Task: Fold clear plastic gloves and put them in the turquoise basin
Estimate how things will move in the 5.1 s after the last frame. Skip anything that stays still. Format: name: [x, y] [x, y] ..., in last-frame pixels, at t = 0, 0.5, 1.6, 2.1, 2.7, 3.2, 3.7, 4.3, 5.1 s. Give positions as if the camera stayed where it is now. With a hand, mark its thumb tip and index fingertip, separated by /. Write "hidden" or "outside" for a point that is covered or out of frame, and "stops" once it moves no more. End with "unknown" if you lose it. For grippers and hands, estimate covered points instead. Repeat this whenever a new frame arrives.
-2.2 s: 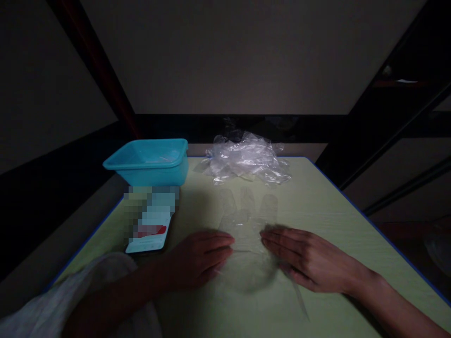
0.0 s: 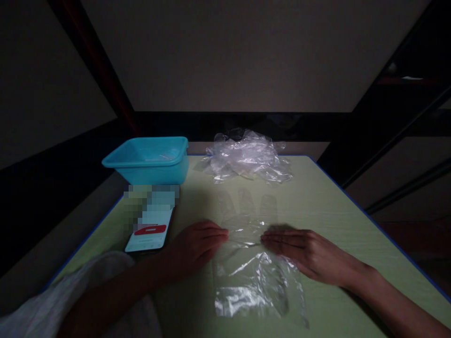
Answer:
clear plastic glove: [249, 253] [252, 225] [248, 213] stops
left hand: [219, 244]/[232, 242] [220, 225]/[221, 239] [220, 219]/[219, 205] [219, 221]/[215, 201] [221, 226]/[216, 202] stops
right hand: [280, 256]/[260, 248] [272, 220]/[272, 237] [266, 202]/[261, 202] [268, 203]/[264, 193] [268, 205]/[263, 194] [268, 206]/[263, 195] [265, 209]/[264, 195] [270, 215]/[266, 195] [259, 249]/[242, 228]

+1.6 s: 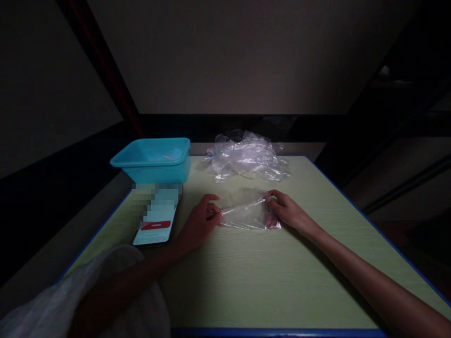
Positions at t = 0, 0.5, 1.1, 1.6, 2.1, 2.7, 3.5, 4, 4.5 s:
left hand: [221, 215]/[220, 202] [221, 217]/[217, 199] [222, 221]/[218, 200] [222, 221]/[219, 202] [221, 220]/[217, 200] [222, 223]/[218, 200] [221, 221]/[219, 201] [220, 221]/[220, 203] [228, 232]/[237, 216]
right hand: [265, 200]/[260, 200] [267, 201]/[263, 192] [266, 202]/[262, 192] [266, 203]/[262, 193] [264, 205]/[263, 192] [268, 211]/[264, 192] [258, 242]/[242, 223] [260, 217]/[251, 215] [248, 243]/[238, 216]

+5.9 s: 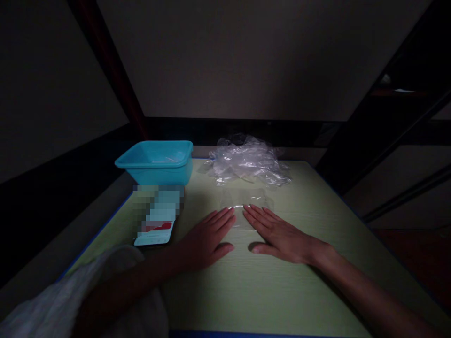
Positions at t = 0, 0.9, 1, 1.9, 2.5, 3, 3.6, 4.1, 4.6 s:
clear plastic glove: [246, 209] [244, 209] [244, 209] [260, 256] [240, 254] [244, 264] [244, 242] [239, 230] [242, 230]
left hand: [230, 247]/[237, 220] [227, 242]/[233, 228] [226, 238]/[232, 227] [220, 214]/[211, 218] [225, 223]/[217, 224] [231, 230]/[221, 231] [226, 226]/[222, 214] [212, 218]/[210, 196] [230, 249]/[240, 244]
right hand: [250, 253]/[242, 215] [267, 225]/[255, 225] [266, 224]/[259, 227] [272, 218]/[275, 228] [259, 225]/[256, 214] [253, 227]/[246, 220] [260, 219]/[255, 211] [268, 230]/[259, 214] [259, 237]/[247, 213]

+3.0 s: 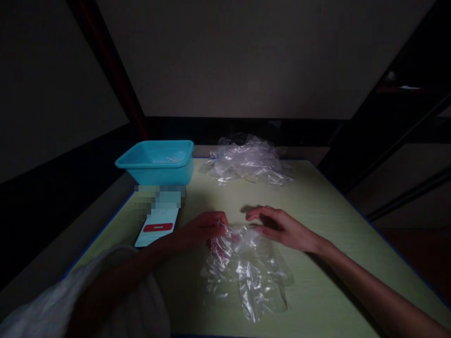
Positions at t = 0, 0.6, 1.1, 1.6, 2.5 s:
clear plastic glove: [247, 266] [246, 244] [242, 231] stops
left hand: [233, 231]/[223, 232] [228, 227]/[223, 214] [213, 219]/[212, 196] [232, 250]/[242, 245] [219, 257]/[215, 268]
right hand: [256, 228]/[248, 220] [262, 220]/[257, 211] [271, 230]/[262, 214] [262, 238]/[249, 214] [263, 247]/[248, 214]

